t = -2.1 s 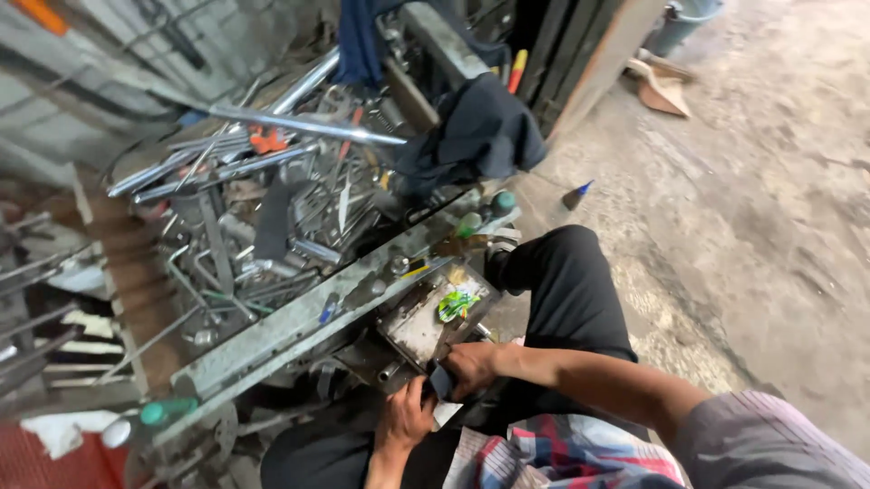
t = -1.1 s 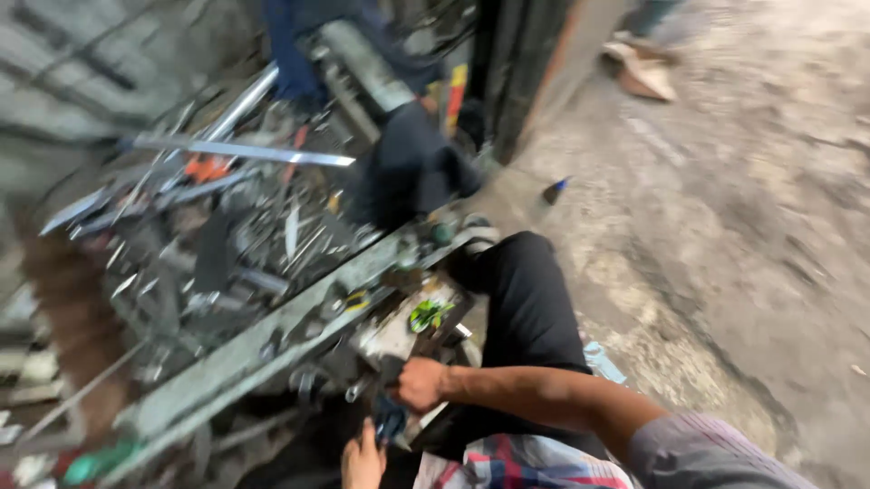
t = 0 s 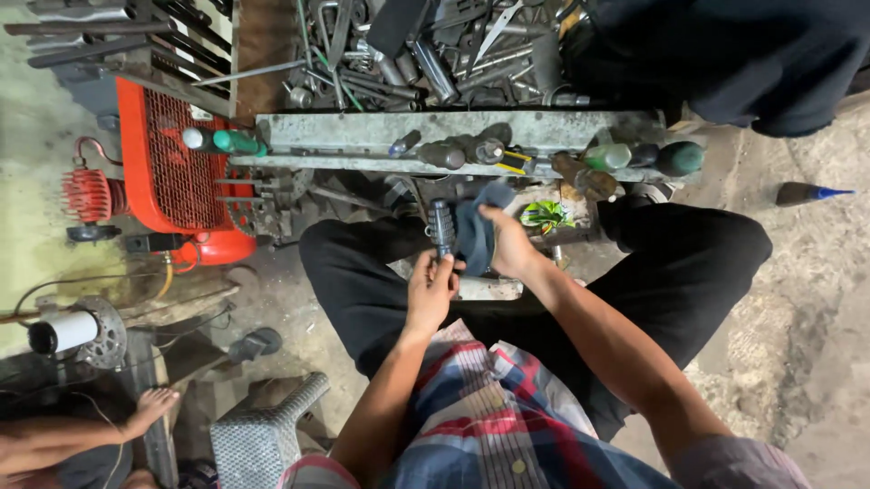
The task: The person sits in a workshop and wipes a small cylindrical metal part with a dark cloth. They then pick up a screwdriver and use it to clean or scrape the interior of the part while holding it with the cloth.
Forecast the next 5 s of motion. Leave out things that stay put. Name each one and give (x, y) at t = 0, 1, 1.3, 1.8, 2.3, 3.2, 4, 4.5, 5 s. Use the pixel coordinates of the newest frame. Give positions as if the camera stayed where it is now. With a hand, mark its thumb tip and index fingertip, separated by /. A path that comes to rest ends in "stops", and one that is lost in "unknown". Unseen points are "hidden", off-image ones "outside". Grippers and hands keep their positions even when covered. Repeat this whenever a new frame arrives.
small cylindrical metal part: (442, 228) (450, 245) (444, 240) (457, 251) (457, 259) (452, 247) (440, 251) (435, 271) (445, 258)
dark blue-grey cloth: (477, 228) (475, 244) (472, 250) (480, 238) (484, 231) (476, 231) (477, 232) (471, 235) (464, 233)
left hand: (449, 256)/(451, 259) (461, 268)/(448, 266) (456, 265)/(444, 269) (465, 275)/(450, 276) (460, 275)/(442, 268) (431, 260)/(445, 274) (426, 261)/(414, 244) (423, 263)/(424, 245) (462, 255)/(451, 252)
right hand: (484, 206)/(462, 215) (461, 228)/(455, 232) (449, 253)/(451, 254) (468, 222)/(464, 234) (473, 218)/(467, 228) (472, 216)/(464, 220) (462, 224)/(477, 248) (467, 239)/(460, 240) (466, 242)/(460, 220)

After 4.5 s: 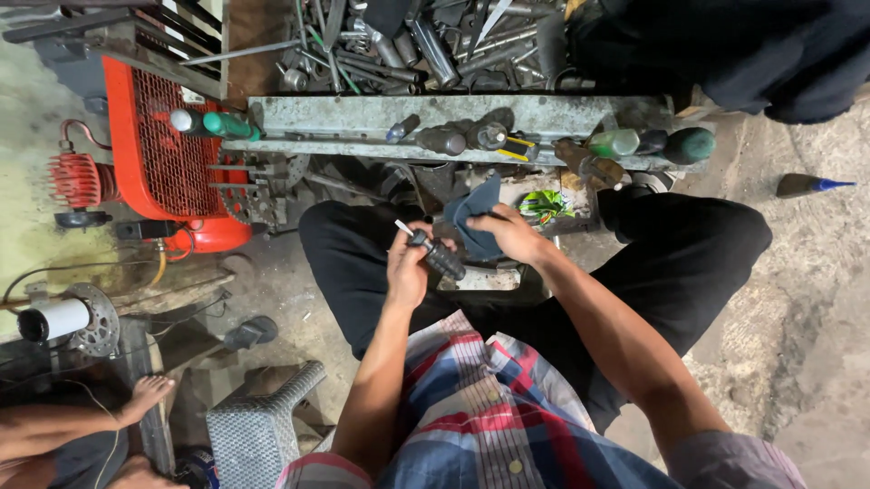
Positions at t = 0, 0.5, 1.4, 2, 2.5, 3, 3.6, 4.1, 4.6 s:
small cylindrical metal part: (438, 255) (449, 241) (451, 249) (479, 266) (435, 220) (447, 227) (443, 240) (441, 245) hidden
dark blue-grey cloth: (474, 219) (467, 217) (472, 205) (476, 217) (465, 240) (474, 245) (474, 251) (471, 259) (467, 222)
left hand: (426, 247)/(427, 229) (467, 239)/(456, 236) (456, 254)/(453, 238) (505, 268)/(500, 252) (446, 220)/(439, 204) (447, 240)/(453, 217) (443, 245)/(445, 237) (436, 245)/(441, 237) (437, 221)/(433, 218)
right hand: (471, 223)/(463, 224) (469, 226)/(463, 204) (479, 206)/(475, 199) (498, 201)/(468, 205) (460, 228)/(450, 231) (473, 227)/(460, 227) (475, 253)/(466, 246) (474, 252)/(460, 247) (463, 248)/(455, 238)

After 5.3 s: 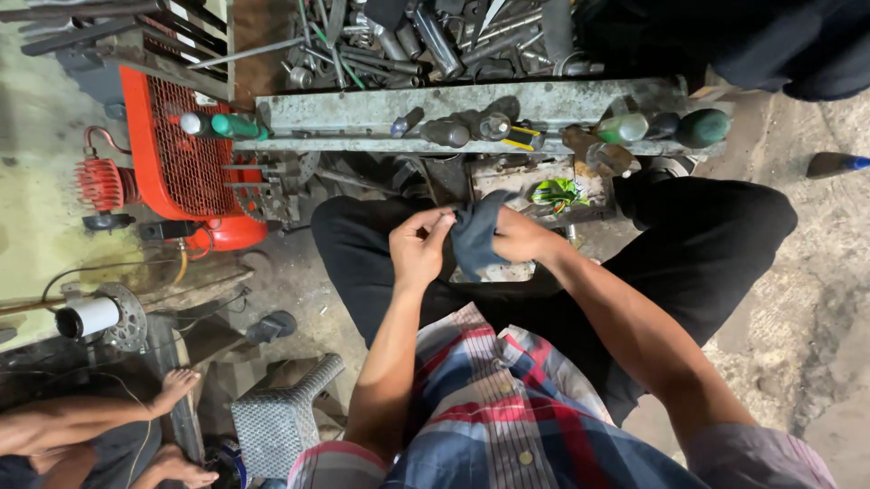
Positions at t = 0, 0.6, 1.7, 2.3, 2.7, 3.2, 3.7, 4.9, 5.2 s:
small cylindrical metal part: hidden (446, 222) (443, 224) (445, 227) (456, 235) (450, 225) (444, 216) (445, 208) (428, 206)
dark blue-grey cloth: (477, 234) (471, 244) (475, 211) (471, 230) (477, 250) (488, 194) (468, 225) (476, 215) (468, 215)
left hand: (450, 218)/(448, 212) (448, 221)/(450, 215) (444, 221)/(440, 219) (448, 224)/(449, 217) (456, 241)/(453, 230) (451, 205)/(442, 223) (438, 209)/(441, 203) (449, 213)/(435, 222) (408, 201)/(403, 189)
right hand: (477, 244)/(469, 243) (470, 241)/(460, 237) (461, 244)/(465, 237) (462, 247)/(459, 239) (476, 257)/(463, 245) (464, 236)/(464, 226) (463, 237)/(454, 234) (476, 204)/(464, 208) (464, 228)/(454, 222)

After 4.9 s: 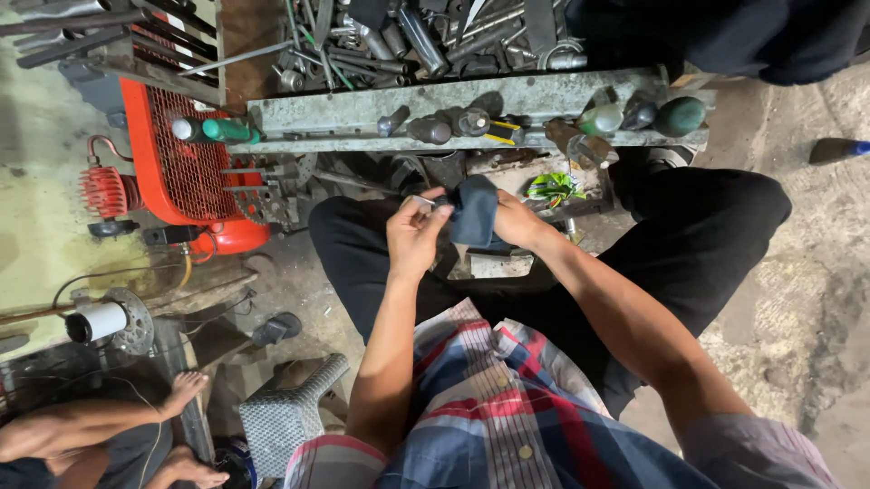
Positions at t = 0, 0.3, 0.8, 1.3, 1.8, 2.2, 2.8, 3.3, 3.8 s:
small cylindrical metal part: (443, 205) (426, 203) (427, 199) (424, 207) (426, 207) (423, 213) (430, 207) stops
dark blue-grey cloth: (474, 212) (466, 212) (482, 203) (479, 202) (478, 192) (477, 211) (476, 204) (486, 190) (478, 190)
left hand: (447, 210)/(433, 219) (407, 199)/(402, 187) (427, 202)/(412, 183) (409, 211)/(402, 192) (406, 210)/(406, 196) (412, 214)/(401, 192) (408, 203)/(405, 213) (433, 211)/(418, 198) (428, 212)/(410, 196)
right hand: (474, 200)/(463, 205) (461, 225)/(452, 218) (486, 183)/(476, 188) (471, 205)/(472, 205) (470, 202)/(467, 200) (463, 214)/(462, 211) (465, 222)/(462, 214) (473, 188)/(473, 187) (466, 201)/(462, 195)

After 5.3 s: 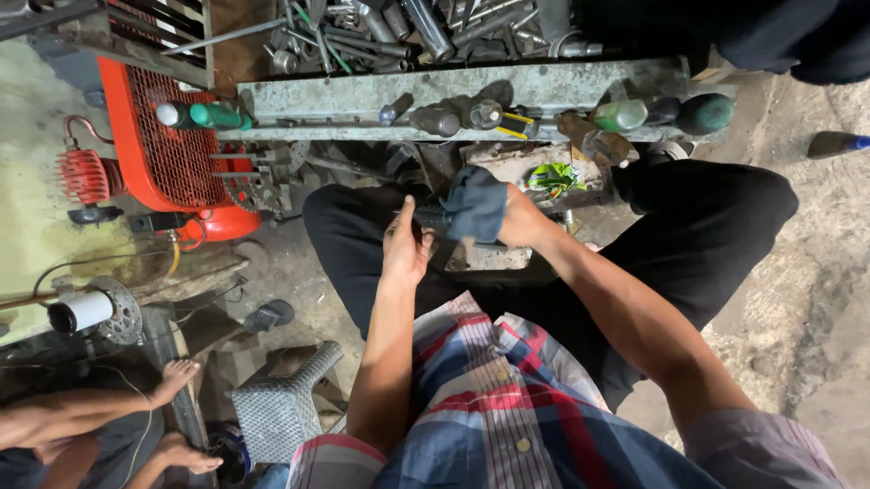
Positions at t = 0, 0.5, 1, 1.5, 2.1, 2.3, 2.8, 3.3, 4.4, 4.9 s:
dark blue-grey cloth: (476, 205) (480, 206) (479, 206) (478, 206) (468, 197) (465, 206) (462, 211) (462, 204) (465, 212) (468, 224)
left hand: (409, 199)/(414, 212) (413, 197)/(420, 215) (435, 211)/(419, 195) (436, 210)/(419, 196) (437, 215)/(424, 202) (428, 210)/(415, 196) (437, 215)/(424, 195) (433, 219)/(416, 201) (439, 210)/(439, 202) (439, 215)/(434, 214)
right hand: (467, 225)/(462, 222) (467, 222)/(464, 216) (467, 203)/(462, 197) (478, 193)/(469, 190) (473, 194)/(454, 187) (472, 202)/(466, 207) (463, 218)/(460, 228) (471, 221)/(460, 218) (467, 208)/(454, 217) (470, 209)/(455, 220)

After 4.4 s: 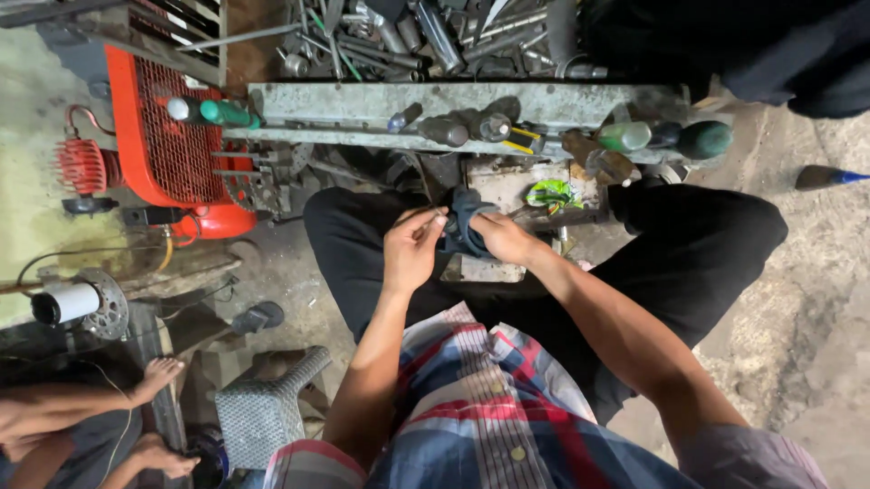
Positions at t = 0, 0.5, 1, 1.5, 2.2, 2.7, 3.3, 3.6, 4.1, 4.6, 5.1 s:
dark blue-grey cloth: (468, 221) (471, 233) (466, 243) (470, 220) (465, 214) (464, 219) (467, 219) (462, 225) (459, 225) (468, 227) (469, 233)
left hand: (443, 219)/(443, 212) (443, 225)/(438, 223) (420, 218)/(422, 211) (425, 207)/(421, 205) (425, 207)/(422, 209) (431, 210)/(428, 211) (446, 215)/(440, 213) (430, 211)/(425, 219) (430, 214)/(427, 222) (446, 222)/(444, 222) (449, 226)/(445, 225)
right hand: (470, 218)/(457, 226) (474, 219)/(458, 229) (468, 232)/(455, 244) (468, 231)/(469, 236) (461, 239)/(453, 238) (470, 242)/(453, 240) (467, 242)/(452, 240) (461, 244)/(452, 236) (469, 253)/(451, 244) (459, 238)/(454, 231) (464, 252)/(460, 246)

